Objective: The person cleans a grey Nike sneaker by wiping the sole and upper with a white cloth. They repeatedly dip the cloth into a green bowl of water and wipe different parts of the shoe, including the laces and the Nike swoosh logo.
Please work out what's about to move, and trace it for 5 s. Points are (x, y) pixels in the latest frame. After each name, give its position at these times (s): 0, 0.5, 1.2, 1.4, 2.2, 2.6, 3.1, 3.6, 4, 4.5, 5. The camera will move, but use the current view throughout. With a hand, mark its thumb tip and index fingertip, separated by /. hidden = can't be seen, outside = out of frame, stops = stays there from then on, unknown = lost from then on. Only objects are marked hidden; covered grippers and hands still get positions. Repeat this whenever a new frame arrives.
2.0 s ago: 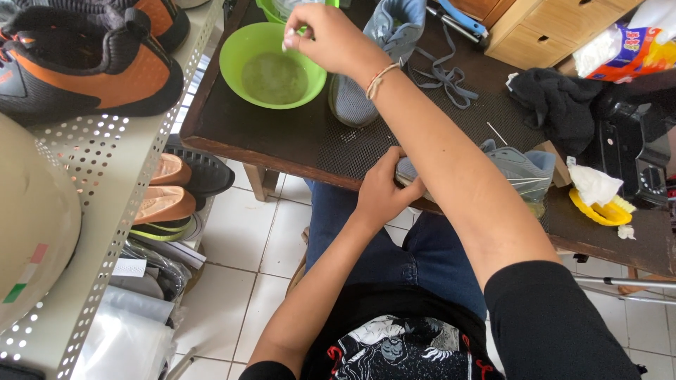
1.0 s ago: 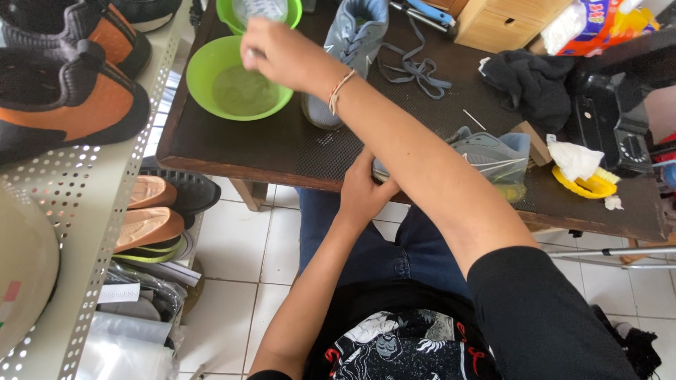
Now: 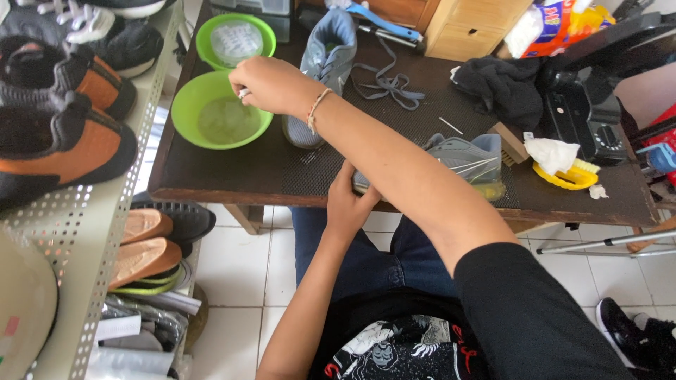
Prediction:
grey Nike sneaker without laces: (449, 169) (436, 162) (430, 162) (427, 160) (435, 160) stops
small wad of white cloth: (244, 94) (445, 72) (550, 159) (546, 159) (511, 154) (509, 155) (511, 155) (512, 169) (522, 172) stops
left hand: (379, 178)/(370, 163) (377, 159)/(365, 179) (362, 148)/(365, 162) (356, 147)/(360, 163) (364, 146)/(368, 161) (364, 146)/(368, 160) (360, 145)/(367, 161) (373, 162)/(372, 163) stops
right hand: (246, 101)/(249, 100) (426, 77)/(425, 80) (537, 167)/(541, 149) (534, 165)/(539, 145) (508, 156)/(505, 148) (507, 157)/(502, 150) (510, 152)/(504, 146) (505, 169)/(512, 161) (517, 174)/(515, 170) (515, 178)/(515, 171) (520, 172)/(517, 167)

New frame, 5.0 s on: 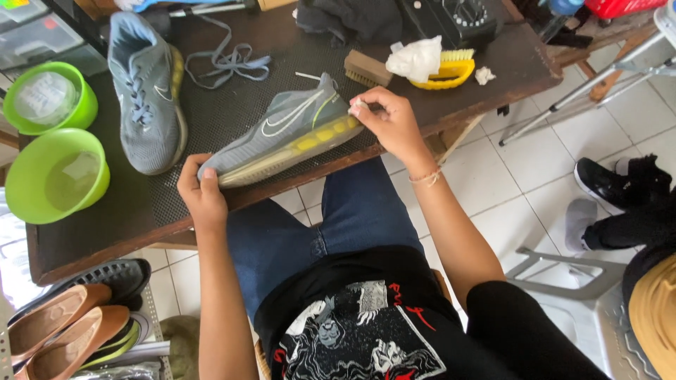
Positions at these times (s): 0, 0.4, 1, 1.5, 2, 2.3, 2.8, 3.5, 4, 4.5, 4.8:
small wad of white cloth: (356, 107) (355, 108) (360, 120) (363, 116) (343, 132) (347, 131) (365, 115) (384, 122) (394, 126) (377, 120) (366, 115)
right hand: (353, 108)/(351, 104) (352, 104)/(349, 102) (353, 127)/(349, 118) (356, 121)/(352, 116) (338, 136)/(334, 136) (341, 135)/(336, 134) (363, 112)/(357, 110) (384, 92)/(378, 116) (383, 116)/(388, 100) (401, 114)/(416, 125) (402, 113)/(416, 125)

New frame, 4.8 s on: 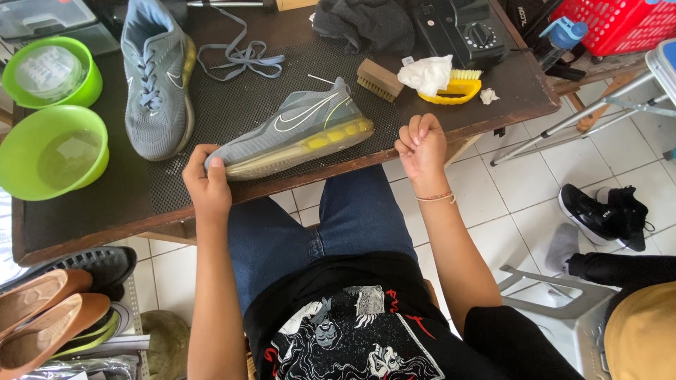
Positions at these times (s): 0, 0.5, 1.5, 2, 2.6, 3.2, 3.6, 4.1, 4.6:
grey Nike sneaker without laces: (293, 132) (292, 132) (287, 135) (288, 135) (287, 137) (281, 137) (130, 61) (215, 88) (302, 115)
small wad of white cloth: (380, 121) (362, 110) (338, 129) (336, 134) (339, 137) (397, 119) (423, 110) (414, 111) (416, 113)
left hand: (211, 154)/(224, 156) (213, 157)/(225, 157) (216, 158)/(227, 157) (219, 160)/(227, 157) (215, 158)/(227, 158) (196, 153)/(204, 160) (65, 177)/(76, 122) (97, 142)/(115, 125) (222, 147)/(235, 137)
right hand: (411, 123)/(423, 136) (363, 96)/(350, 107) (333, 134)/(330, 129) (332, 135)/(327, 134) (339, 137)/(330, 135) (432, 101)/(431, 94) (416, 108)/(414, 105) (418, 110)/(412, 109) (419, 113)/(409, 119)

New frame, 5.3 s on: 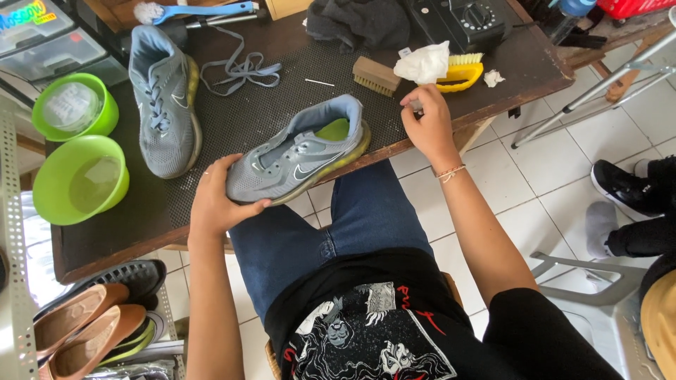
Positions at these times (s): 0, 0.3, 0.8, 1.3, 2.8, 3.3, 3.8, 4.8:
grey Nike sneaker without laces: (300, 151) (298, 152) (298, 150) (293, 152) (279, 150) (290, 147) (283, 149) (271, 165)
small wad of white cloth: (415, 106) (416, 100) (408, 99) (403, 103) hidden (67, 160) (80, 166) (140, 148)
left hand: (271, 204)/(238, 157) (270, 203)/(235, 157) (270, 201)/(234, 156) (268, 202)/(234, 157) (250, 195)/(230, 176) (255, 197)/(233, 175) (252, 196)/(231, 171) (258, 205)/(226, 159)
right hand: (410, 106)/(405, 107) (412, 106)/(408, 96) (404, 102)/(409, 93) (399, 108)/(407, 98) (113, 162)/(111, 162) (58, 160)/(66, 162) (78, 180)/(85, 179) (133, 149)/(133, 152)

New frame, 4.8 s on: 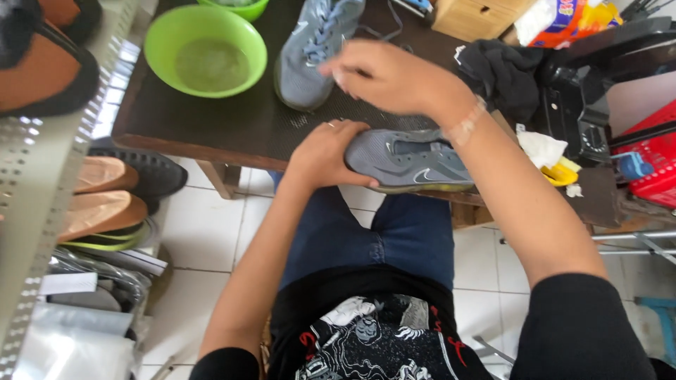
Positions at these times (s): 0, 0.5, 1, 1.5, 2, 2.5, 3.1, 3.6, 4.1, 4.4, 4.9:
grey Nike sneaker without laces: (412, 160) (439, 149) (433, 151) (431, 153) (427, 153) (439, 158) (442, 145) (437, 138) (434, 134) (431, 139) (434, 135)
small wad of white cloth: (338, 76) (378, 158) (376, 168) (396, 174) (416, 179) (468, 195) (475, 186) (454, 152) (436, 142) (449, 138) (421, 152)
left hand: (376, 188)/(367, 128) (377, 190)/(370, 127) (377, 189)/(372, 126) (382, 187)/(373, 128) (381, 167)/(372, 129) (407, 183)/(402, 123) (409, 154)/(396, 119) (411, 155)/(395, 124) (411, 155)/(396, 125) (409, 155)/(396, 123) (407, 180)/(398, 119)
right hand: (341, 74)/(321, 73) (377, 164)/(375, 159) (378, 172)/(372, 169) (391, 181)/(389, 181) (416, 187)/(414, 185) (463, 199)/(464, 189) (470, 190)/(477, 179) (450, 154)/(453, 148) (437, 145)/(434, 139) (450, 142)/(448, 135) (423, 155)/(419, 150)

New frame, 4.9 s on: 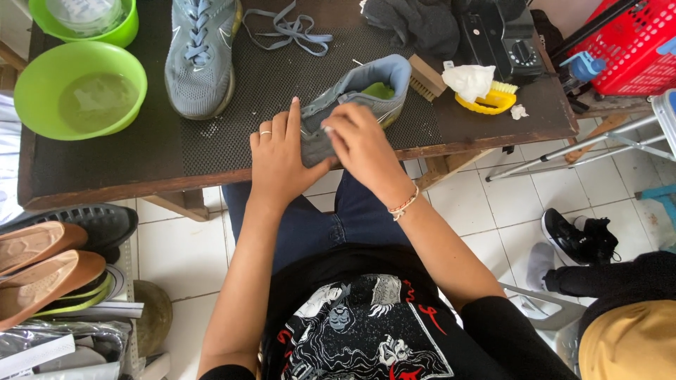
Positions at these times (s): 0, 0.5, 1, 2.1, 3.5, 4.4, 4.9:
grey Nike sneaker without laces: (340, 106) (346, 115) (356, 109) (353, 114) stops
small wad of white cloth: (327, 129) (388, 105) (391, 119) (376, 126) (422, 94) (417, 100) (394, 123)
left hand: (332, 158)/(296, 102) (340, 161)/(294, 101) (368, 130)/(350, 112) (344, 114)/(348, 123) stops
right hand: (331, 130)/(324, 127) (388, 108)/(384, 103) (388, 123)/(389, 116) (372, 130)/(374, 121) (416, 100)/(422, 83) (415, 105)/(417, 93) (392, 124)/(391, 116)

